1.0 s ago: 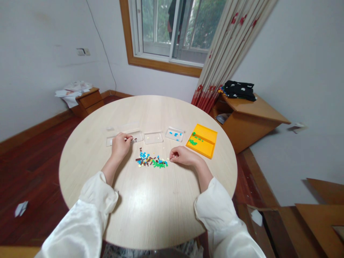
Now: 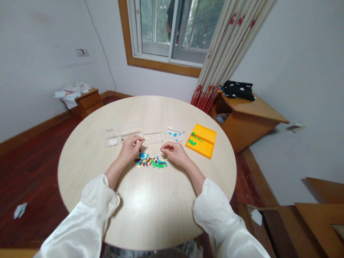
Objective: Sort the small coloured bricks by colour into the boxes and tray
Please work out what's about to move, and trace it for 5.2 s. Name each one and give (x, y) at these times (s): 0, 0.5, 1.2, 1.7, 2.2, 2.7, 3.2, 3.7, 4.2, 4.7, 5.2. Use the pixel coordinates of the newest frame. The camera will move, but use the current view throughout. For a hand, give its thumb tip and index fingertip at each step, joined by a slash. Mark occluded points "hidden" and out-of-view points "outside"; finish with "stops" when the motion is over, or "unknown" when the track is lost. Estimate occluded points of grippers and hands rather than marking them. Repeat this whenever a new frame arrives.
long brown brick: (138, 160) (138, 160) (138, 160) (138, 160) (138, 160) (140, 159) (142, 158) (152, 146) (150, 146) (149, 143) (128, 134)
tiny cream brick: (161, 150) (157, 149) (157, 147) (131, 137) (132, 138) hidden hidden hidden hidden hidden hidden
left hand: (143, 141)/(145, 142) (158, 150)/(158, 152) (156, 149)/(157, 150) (131, 137)/(132, 138) (131, 140)/(132, 141) (132, 136)/(130, 143) (131, 135)/(129, 144) (140, 139)/(139, 145) (151, 147)/(152, 149) (148, 145)/(148, 147) (127, 136)/(128, 136)
right hand: (161, 150)/(161, 151) (158, 149)/(157, 150) (157, 150)/(156, 147) (159, 156)/(156, 157) (149, 162)/(147, 160) (137, 167)/(134, 162) (142, 158)/(139, 157) (154, 146)/(149, 145) (153, 146)/(152, 144) (158, 143)/(154, 143) (157, 146)/(152, 145)

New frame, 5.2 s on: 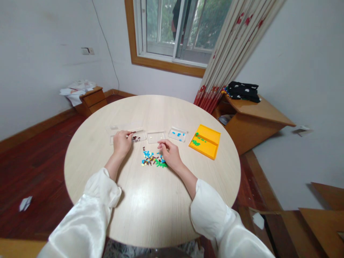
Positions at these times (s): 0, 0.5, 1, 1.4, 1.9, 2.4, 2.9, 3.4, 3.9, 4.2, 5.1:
small brown brick: (144, 148) (144, 148) (144, 148) (145, 147) (146, 139) (135, 135) (135, 137) hidden hidden hidden hidden
small brown brick: (144, 150) (144, 150) (144, 150) (144, 150) (144, 150) (144, 150) (144, 150) (144, 150) (144, 150) (144, 149) (146, 141)
left hand: (132, 134)/(133, 134) (132, 135)/(133, 132) (142, 143)/(146, 143) (143, 147)/(146, 149) (147, 140)/(146, 141) (134, 135)/(135, 136) (135, 136)/(137, 136) (144, 143)/(145, 145) (142, 150)/(146, 152) (143, 148)/(145, 151) (147, 139)/(146, 140)
right hand: (162, 145)/(157, 144) (160, 148)/(154, 147) (160, 150)/(153, 151) (160, 151)/(153, 151) (160, 151)/(153, 152) stops

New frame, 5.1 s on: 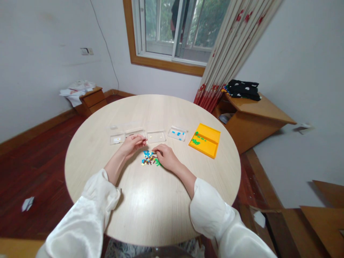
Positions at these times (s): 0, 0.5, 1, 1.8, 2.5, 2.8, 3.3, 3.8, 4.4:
small brown brick: (145, 140) (143, 137) (144, 136) (131, 131) (131, 135) (131, 135) hidden hidden hidden
left hand: (146, 138)/(145, 140) (144, 136)/(143, 137) (144, 137)/(144, 137) (131, 130)/(130, 130) (129, 137)/(134, 136) (128, 136)/(133, 136) (127, 138)/(131, 137) stops

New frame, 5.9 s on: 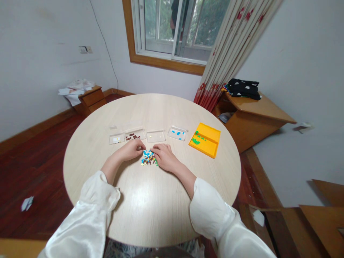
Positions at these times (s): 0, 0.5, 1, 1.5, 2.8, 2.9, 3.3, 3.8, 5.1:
small blue brick: hidden hidden (161, 150) (161, 150) (168, 138) (168, 138) (173, 132) hidden hidden
small blue brick: hidden hidden hidden hidden hidden (145, 148) (146, 148) (153, 145) (155, 146)
left hand: (141, 151)/(146, 152) (143, 150)/(146, 152) (145, 151)/(147, 152) (145, 150)/(147, 152) (144, 147)/(146, 149) (144, 147)/(146, 149) (144, 147)/(146, 149) (153, 146)/(152, 147) (158, 148)/(153, 147)
right hand: (155, 154)/(149, 151) (160, 151)/(154, 149) (161, 149)/(159, 151) (160, 149)/(159, 150) (167, 136)/(168, 139) (166, 137)/(168, 139) (173, 135)/(173, 133) (165, 139)/(163, 137) (157, 148)/(155, 148)

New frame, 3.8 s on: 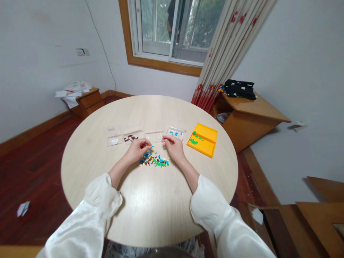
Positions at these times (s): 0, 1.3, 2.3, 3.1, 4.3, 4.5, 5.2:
small blue brick: (152, 146) (154, 147) (170, 134) hidden hidden hidden hidden
small blue brick: hidden hidden hidden (157, 152) (162, 141) (162, 140) (172, 133)
left hand: (152, 147)/(151, 148) (156, 148)/(152, 148) (149, 141)/(146, 144) (146, 149)/(148, 149) stops
right hand: (164, 140)/(162, 138) (156, 149)/(154, 149) (171, 140)/(167, 134) (158, 152)/(156, 154) (163, 143)/(159, 141) (163, 143)/(160, 141) (174, 137)/(170, 134)

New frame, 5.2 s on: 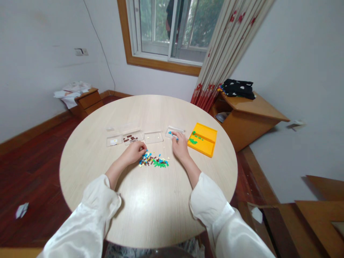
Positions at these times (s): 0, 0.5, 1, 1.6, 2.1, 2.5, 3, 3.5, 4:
small blue brick: (146, 150) (147, 148) (152, 146) (152, 147) (173, 134) (173, 134) hidden hidden hidden
left hand: (144, 151)/(146, 152) (145, 149)/(147, 150) (151, 147)/(150, 148) (154, 148)/(151, 149) (151, 147)/(150, 148) (151, 147)/(150, 148) (150, 148)/(149, 149) (148, 146)/(147, 147) (148, 146)/(146, 147)
right hand: (174, 137)/(170, 134) (174, 139)/(169, 135) (156, 147)/(152, 145) (154, 149)/(151, 149) (174, 137)/(171, 136) (175, 139)/(170, 135) (172, 140)/(167, 138) (167, 143)/(165, 144) (177, 137)/(172, 134)

